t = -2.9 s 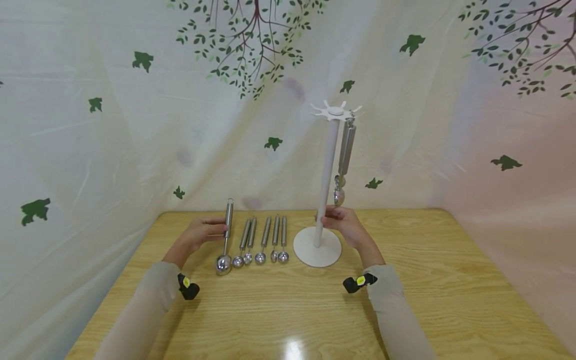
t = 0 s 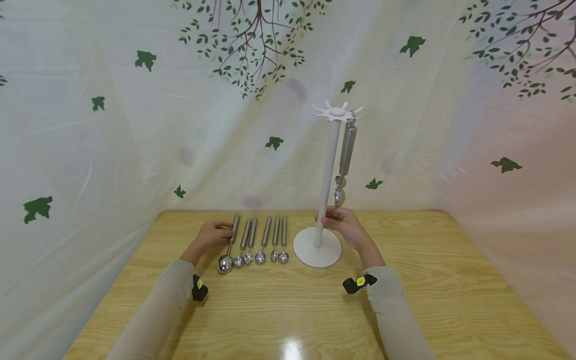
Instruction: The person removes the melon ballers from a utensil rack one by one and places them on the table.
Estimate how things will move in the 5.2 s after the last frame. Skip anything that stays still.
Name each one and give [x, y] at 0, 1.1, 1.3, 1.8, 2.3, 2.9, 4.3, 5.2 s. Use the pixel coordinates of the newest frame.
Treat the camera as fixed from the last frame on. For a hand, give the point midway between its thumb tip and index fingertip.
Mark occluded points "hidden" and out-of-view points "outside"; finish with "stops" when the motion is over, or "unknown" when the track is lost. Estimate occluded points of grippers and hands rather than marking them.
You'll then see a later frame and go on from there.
left hand: [234, 230] [229, 231] [231, 227] [253, 218] [286, 203] [325, 178] [348, 164] [355, 163]

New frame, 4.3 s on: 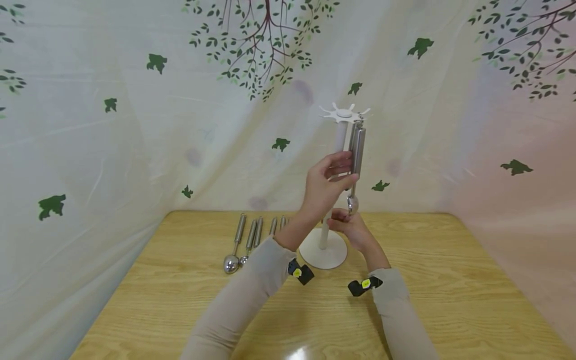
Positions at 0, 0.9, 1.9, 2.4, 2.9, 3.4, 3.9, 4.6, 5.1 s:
large steel melon baller: [357, 168] [363, 171] [369, 174] [357, 184] [338, 195] [320, 206] [304, 214] [272, 220] [245, 218]
left hand: [355, 165] [362, 164] [367, 167] [354, 174] [337, 183] [318, 192] [303, 202] [272, 207] [246, 207]

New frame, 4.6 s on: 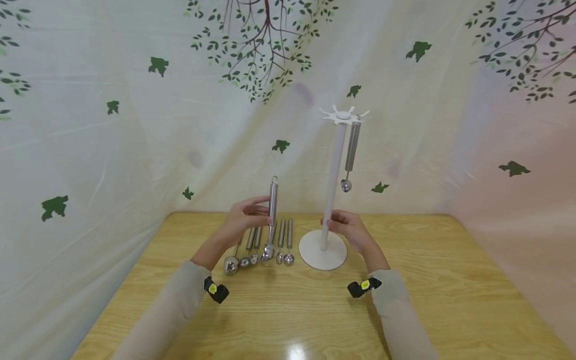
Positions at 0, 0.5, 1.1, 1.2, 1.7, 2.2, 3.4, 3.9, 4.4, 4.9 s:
large steel melon baller: [272, 221] [245, 219] [229, 228] [227, 229] [221, 237] [221, 238] [223, 243] stops
left hand: [272, 208] [246, 208] [230, 216] [229, 217] [223, 223] [222, 224] [226, 231] stops

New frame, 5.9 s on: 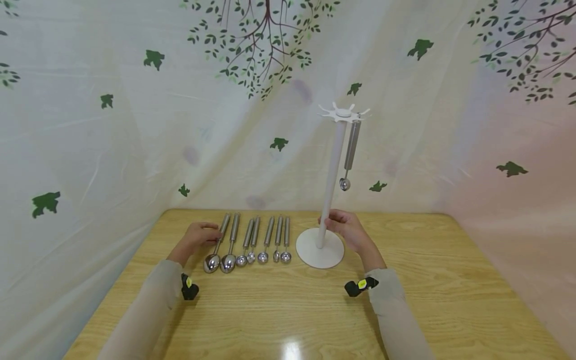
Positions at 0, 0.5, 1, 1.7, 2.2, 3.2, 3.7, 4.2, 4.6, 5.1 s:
left hand: [221, 231] [216, 226] [223, 217] [268, 199] [313, 180] [354, 164] [356, 160] stops

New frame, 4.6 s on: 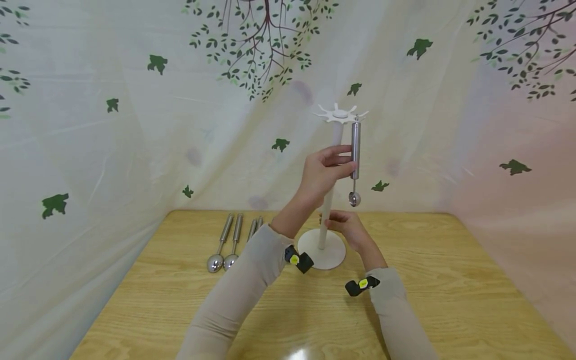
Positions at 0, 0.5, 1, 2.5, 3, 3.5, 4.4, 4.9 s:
small steel melon baller: [356, 163] [356, 163] [355, 163] [354, 174] [327, 197] [283, 213] [217, 226] [205, 235]
left hand: [355, 156] [355, 156] [355, 156] [352, 169] [326, 193] [284, 208] [219, 220] [206, 226]

